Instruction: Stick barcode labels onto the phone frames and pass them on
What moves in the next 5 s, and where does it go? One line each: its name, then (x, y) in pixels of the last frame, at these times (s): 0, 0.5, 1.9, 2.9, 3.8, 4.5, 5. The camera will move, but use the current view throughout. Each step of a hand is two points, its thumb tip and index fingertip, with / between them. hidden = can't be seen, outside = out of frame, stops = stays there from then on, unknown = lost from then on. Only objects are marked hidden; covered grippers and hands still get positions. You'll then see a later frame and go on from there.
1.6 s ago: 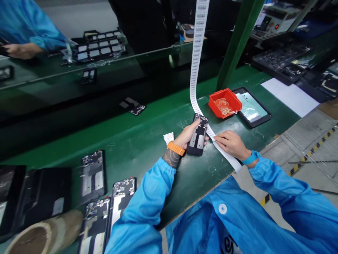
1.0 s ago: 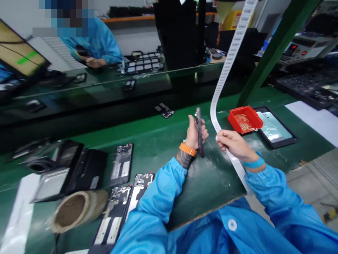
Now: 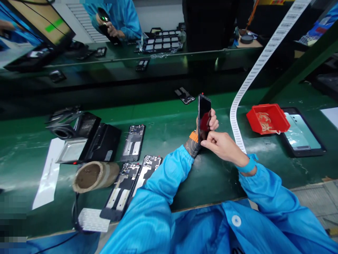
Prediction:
black phone frame: (204, 120) (173, 92) (207, 125) (214, 124) (218, 126) stops
small white sticker sheet: (199, 134) (199, 134) (225, 128) hidden hidden hidden hidden
left hand: (206, 108)/(212, 115) (156, 78)/(166, 80) (219, 108)/(222, 122) (203, 92)/(233, 109) (213, 99)/(237, 112) (211, 103)/(234, 109) (211, 100)/(236, 109)
right hand: (201, 142)/(211, 147) (204, 133)/(207, 129) (231, 121)/(229, 124) (238, 116)/(239, 110) (237, 119)/(236, 127) (230, 126)/(231, 133) (239, 120)/(237, 127)

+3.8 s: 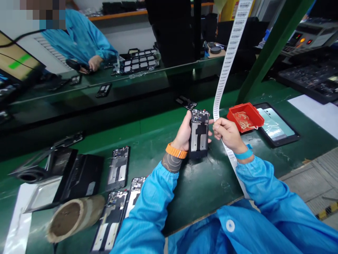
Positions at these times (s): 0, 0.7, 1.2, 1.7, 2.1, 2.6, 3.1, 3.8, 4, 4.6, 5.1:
black phone frame: (199, 134) (199, 135) (201, 134) (202, 134) (201, 132) (200, 133) (203, 135) (202, 141) stops
left hand: (189, 110)/(214, 118) (189, 114)/(211, 115) (188, 111)/(212, 114) (191, 112)/(214, 114) (191, 110)/(212, 115) (188, 110)/(209, 113) (193, 113)/(215, 120) (207, 116)/(212, 125) (207, 115)/(211, 126) (209, 117)/(213, 122) (209, 116)/(212, 120)
right hand: (212, 125)/(215, 132) (208, 133)/(212, 138) (214, 126)/(215, 132) (213, 128)/(215, 133) (212, 129)/(214, 133) (210, 130)/(213, 135) (211, 127)/(213, 131) (204, 135)/(207, 140) (202, 137)/(207, 141) (203, 137)/(208, 141) (206, 137)/(209, 141)

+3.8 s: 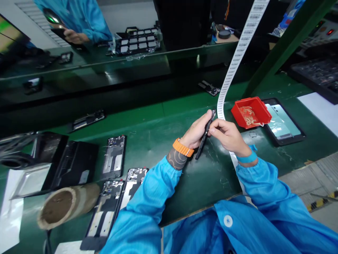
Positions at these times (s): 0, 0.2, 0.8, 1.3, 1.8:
left hand: (212, 108)/(216, 119) (212, 108)/(215, 120) (215, 110)/(218, 116) (215, 109)/(217, 113) (210, 110)/(207, 110)

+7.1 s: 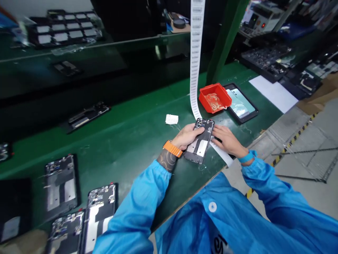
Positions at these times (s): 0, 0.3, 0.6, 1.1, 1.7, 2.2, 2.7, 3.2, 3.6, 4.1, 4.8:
black phone frame: (200, 140) (192, 135) (190, 134) (190, 134) (190, 135) (190, 135) (190, 135) (190, 136) (191, 136) (189, 134) (173, 123)
long white barcode label strip: (194, 86) (194, 86) (194, 86) (194, 86) (179, 82) (180, 84) (181, 84) (182, 84) (183, 84) (184, 77) (184, 77)
left hand: (205, 128)/(205, 128) (197, 123)/(197, 123) (196, 122)/(195, 121) (195, 123)/(195, 123) (196, 123)/(195, 123) (195, 124)/(195, 124) (194, 123)/(194, 124) (195, 124)/(195, 123) (195, 124)/(195, 123) (193, 119)/(194, 121) unknown
right hand: (211, 141)/(205, 135) (213, 141)/(206, 133) (206, 138)/(200, 134) (205, 136)/(198, 135) (203, 138)/(199, 135) (204, 140)/(200, 140) (205, 141)/(200, 139) (205, 140)/(203, 142) (205, 141)/(203, 140) (210, 133)/(213, 133) (159, 146)/(164, 144)

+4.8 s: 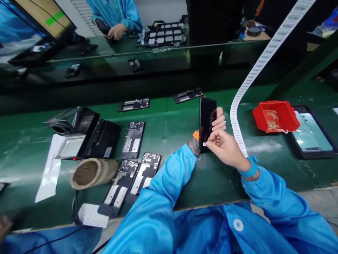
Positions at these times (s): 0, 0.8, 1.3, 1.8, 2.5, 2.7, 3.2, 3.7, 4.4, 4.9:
black phone frame: (225, 127) (214, 108) (197, 90) (186, 79) (166, 59) stops
black phone frame: (189, 95) (189, 95) (189, 95) (189, 95) (253, 105) (259, 122) (235, 122) (231, 126) (226, 123) (230, 125)
right hand: (206, 142)/(210, 142) (221, 124)/(223, 128) (234, 120)/(230, 119) (228, 127)/(222, 128) (236, 116)/(240, 107) (243, 114)/(240, 111) (235, 121)/(235, 115) (234, 123)/(231, 123) (234, 123)/(232, 124) (232, 127)/(233, 118)

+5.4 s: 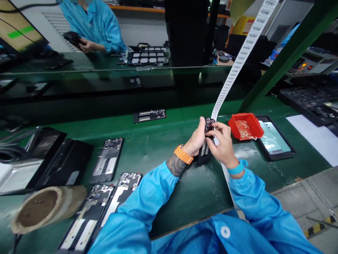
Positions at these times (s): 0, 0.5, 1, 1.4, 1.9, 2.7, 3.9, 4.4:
black phone frame: (205, 141) (206, 143) (207, 141) (207, 139) (209, 139) (210, 143) (204, 137) (219, 152)
right hand: (208, 137)/(206, 135) (209, 137)/(208, 138) (218, 136)/(220, 141) (241, 120)/(245, 122) (254, 119)/(250, 119) (218, 129)/(215, 132) (244, 124)/(243, 128) (236, 165)/(232, 159)

